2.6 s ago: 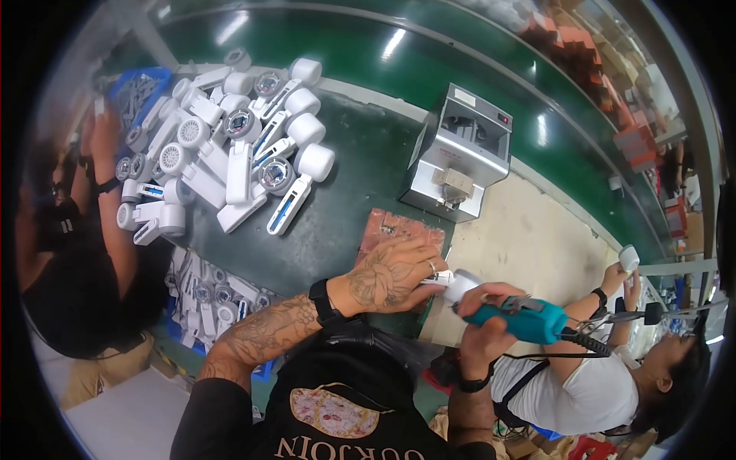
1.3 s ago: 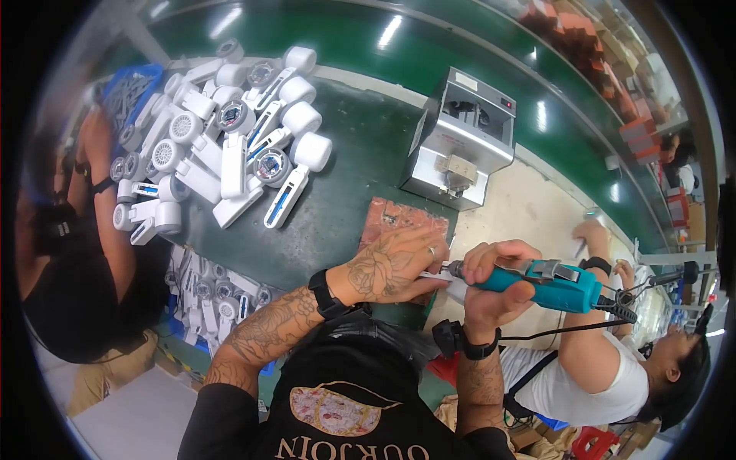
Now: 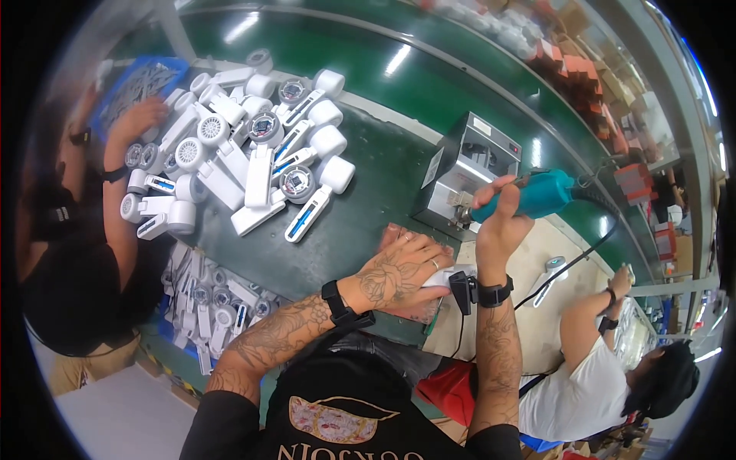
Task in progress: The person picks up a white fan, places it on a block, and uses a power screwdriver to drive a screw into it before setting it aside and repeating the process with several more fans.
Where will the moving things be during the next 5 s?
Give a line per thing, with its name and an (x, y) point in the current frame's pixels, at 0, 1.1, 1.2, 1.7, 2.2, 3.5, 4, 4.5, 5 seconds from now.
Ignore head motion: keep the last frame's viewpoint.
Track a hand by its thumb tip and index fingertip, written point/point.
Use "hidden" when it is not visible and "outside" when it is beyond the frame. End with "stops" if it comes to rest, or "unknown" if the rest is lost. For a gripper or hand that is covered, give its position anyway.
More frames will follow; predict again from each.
teal power screwdriver: (529, 197) (523, 252) (522, 251) (557, 271) (547, 284) (530, 277) (520, 285) (517, 282) (532, 343)
white handheld fan: (445, 278) (448, 281) (451, 282) (454, 288) (453, 282) (447, 282) (442, 284) (438, 280) (210, 141)
left hand: (442, 291)/(451, 261) (438, 290)/(446, 256) (439, 291)/(447, 258) (436, 294)/(451, 268) (438, 291)/(446, 268) (432, 296)/(446, 257) (427, 295)/(447, 256) (425, 292)/(443, 254) (203, 137)/(224, 134)
right hand: (516, 185)/(498, 183) (507, 247)/(490, 245) (507, 246)/(490, 244) (567, 274)/(533, 245) (550, 293)/(518, 259) (521, 282)/(498, 253) (508, 288)/(489, 271) (502, 288)/(485, 273) (538, 351)/(513, 320)

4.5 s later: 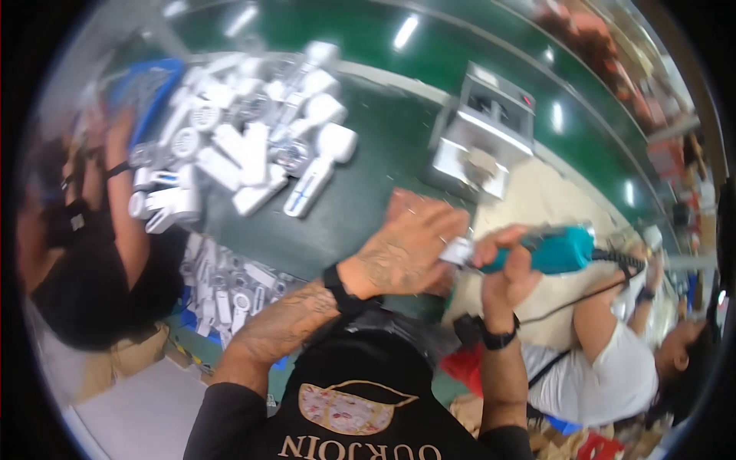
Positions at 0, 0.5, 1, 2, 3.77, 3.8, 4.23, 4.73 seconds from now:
teal power screwdriver: (543, 252) (559, 324) (552, 342) (584, 328) (543, 220) (544, 220) (555, 163) (560, 240)
white handheld fan: (458, 251) (209, 124) hidden hidden hidden hidden hidden hidden
white handheld fan: (581, 245) (581, 245) (581, 245) (514, 268) (464, 251) (464, 251) (461, 247) (471, 251)
left hand: (445, 264)/(462, 222) (202, 121)/(223, 116) (463, 202)/(467, 201) (499, 271)/(496, 255) (459, 262)/(464, 229) (460, 262)/(465, 229) (456, 254)/(466, 226) (454, 250)/(467, 225)
right hand: (525, 258)/(508, 241) (565, 333)/(539, 296) (537, 359)/(524, 316) (579, 341)/(557, 300) (526, 213)/(510, 212) (526, 213)/(510, 212) (536, 149)/(522, 144) (548, 229)/(527, 206)

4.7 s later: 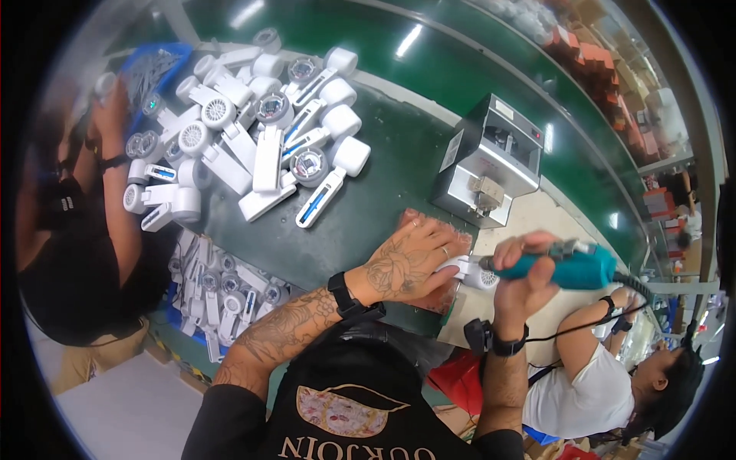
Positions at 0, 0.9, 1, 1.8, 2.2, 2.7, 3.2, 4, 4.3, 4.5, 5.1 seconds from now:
teal power screwdriver: (557, 268) (541, 265) (547, 263) (570, 244) (565, 242) (565, 247) (567, 250) (546, 247) (548, 244) (545, 253) (555, 245)
white handheld fan: (468, 270) (459, 263) (462, 266) (216, 107) hidden hidden hidden hidden hidden hidden hidden
left hand: (451, 269)/(465, 245) (449, 271)/(461, 240) (450, 276)/(464, 245) (227, 111)/(206, 104) (444, 137)/(443, 123) (449, 145)/(449, 151) (452, 152)/(453, 154) (434, 152)/(434, 157) (435, 151)/(435, 155) (435, 152)/(435, 156) (440, 152)/(441, 157)
right hand: (548, 259)/(527, 234) (530, 259)/(510, 247) (552, 264)/(531, 248) (562, 229)/(556, 216) (557, 230)/(552, 212) (561, 234)/(558, 214) (554, 236)/(555, 216) (521, 235)/(530, 215) (541, 261)/(535, 213) (559, 291)/(530, 217) (576, 273)/(527, 206)

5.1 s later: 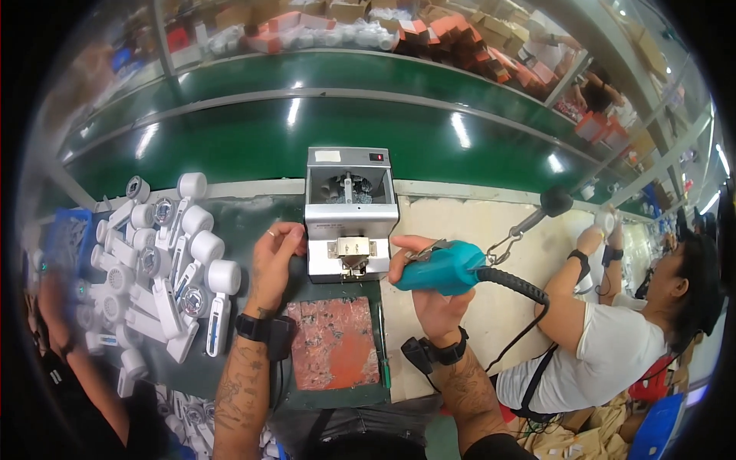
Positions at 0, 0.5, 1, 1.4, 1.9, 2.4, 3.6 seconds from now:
teal power screwdriver: (440, 268) (436, 267) (438, 272) (428, 269) (429, 274) (424, 281) (425, 280)
left hand: (297, 231)/(303, 234) (285, 233)/(290, 239) stops
right hand: (478, 287)/(395, 241) (462, 297)/(401, 240) (473, 302)/(394, 251) (459, 297)/(387, 242) (468, 300)/(382, 249) (469, 301)/(376, 255) (469, 306)/(376, 253)

